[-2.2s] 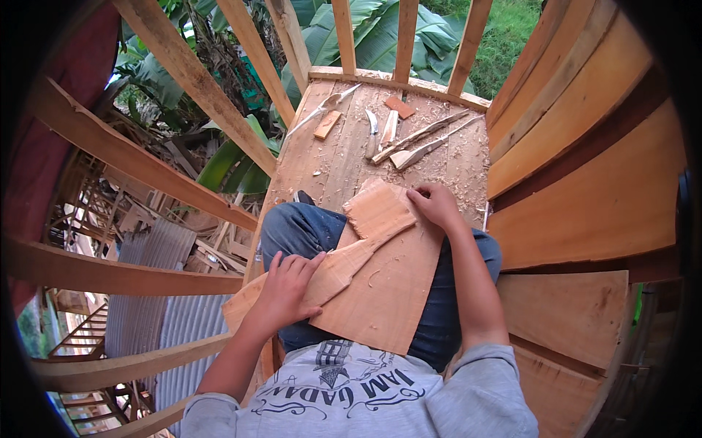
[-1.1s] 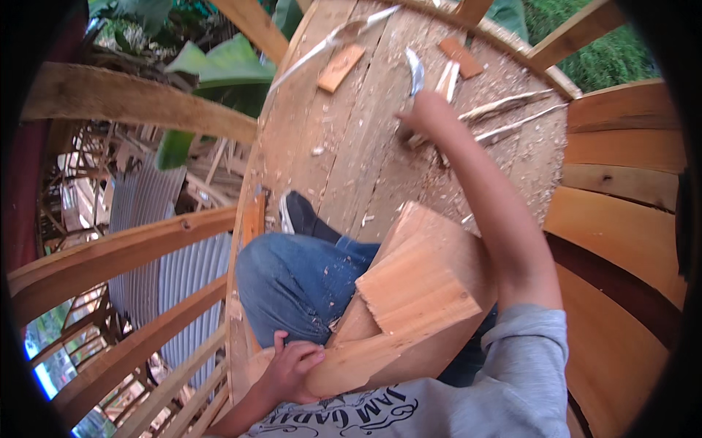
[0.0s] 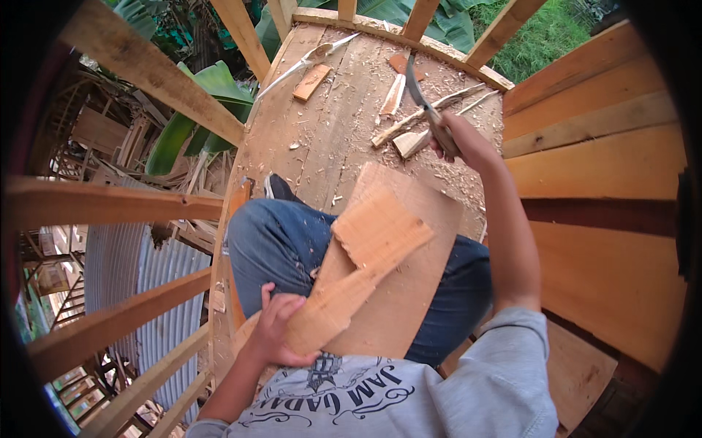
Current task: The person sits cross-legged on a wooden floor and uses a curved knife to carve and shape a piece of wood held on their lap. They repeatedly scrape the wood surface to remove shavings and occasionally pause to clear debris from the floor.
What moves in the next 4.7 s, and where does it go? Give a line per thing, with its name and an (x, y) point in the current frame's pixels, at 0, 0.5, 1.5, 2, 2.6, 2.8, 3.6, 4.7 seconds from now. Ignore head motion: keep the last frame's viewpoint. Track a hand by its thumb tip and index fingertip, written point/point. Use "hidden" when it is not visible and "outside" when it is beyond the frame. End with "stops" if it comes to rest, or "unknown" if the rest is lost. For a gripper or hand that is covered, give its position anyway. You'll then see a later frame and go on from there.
curved knife with dark handle: (428, 108) (461, 161) (515, 205) (499, 263) (417, 281) (418, 275) (416, 271) (412, 257)
notched paddle-shaped wood piece: (351, 283) (342, 303) (350, 318) (343, 294) (349, 290) (352, 285) (350, 288) (342, 276)
flat rectangular wooden board: (393, 274) (385, 270) (388, 289) (397, 281) stops
left hand: (319, 355)/(305, 301) (316, 355)/(304, 308) (311, 377)/(300, 352) (314, 361)/(297, 329) (323, 357)/(302, 326) (324, 354)/(303, 322) stops
right hand: (438, 119)/(433, 138) (452, 170)/(447, 188) (486, 216)/(473, 214) (473, 264)/(469, 265) (418, 299)/(435, 300) (427, 291)/(444, 293) (421, 289)/(438, 295) (407, 278)/(431, 287)

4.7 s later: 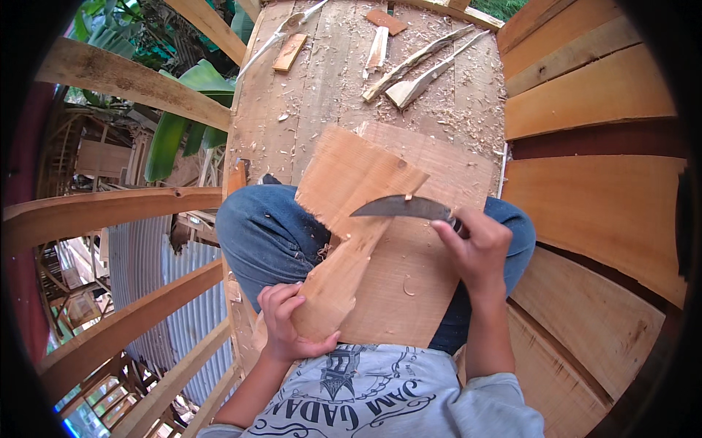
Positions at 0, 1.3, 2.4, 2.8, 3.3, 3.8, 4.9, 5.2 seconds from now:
curved knife with dark handle: (419, 208) (419, 216) (502, 165) (420, 213) (415, 206) (402, 221) (430, 213) (416, 205)
right hand: (420, 235)/(449, 243) (435, 230)/(452, 235) (490, 193)/(501, 214) (437, 222)/(463, 234) (425, 229)/(454, 241) (420, 240)/(452, 250) (448, 227)/(472, 243) (441, 206)/(468, 225)

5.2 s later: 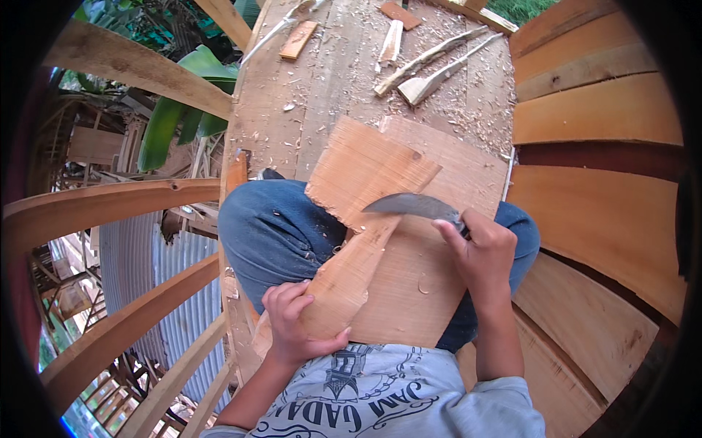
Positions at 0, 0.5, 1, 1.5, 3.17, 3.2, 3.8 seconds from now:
curved knife with dark handle: (426, 207) (407, 221) (430, 199) (454, 174) (438, 193) (440, 191) (427, 193)
right hand: (452, 210)/(476, 228) (413, 244)/(447, 254) (455, 205)/(480, 228) (461, 198)/(480, 217) (448, 215)/(472, 228) (447, 215)/(470, 229) (429, 222)/(452, 228)

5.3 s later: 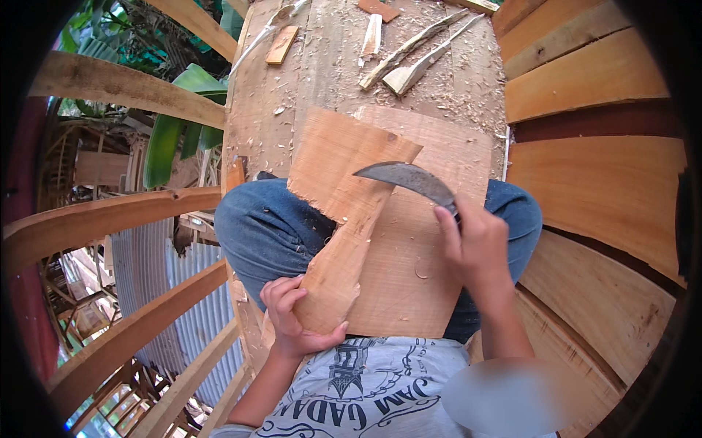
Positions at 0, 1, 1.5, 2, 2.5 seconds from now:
curved knife with dark handle: (419, 181) (381, 229) (412, 197) (431, 188) (428, 192)
right hand: (425, 222)/(444, 222) (418, 230)/(440, 234) (439, 211)/(455, 218) (441, 218)/(456, 225) (447, 230)/(455, 216)

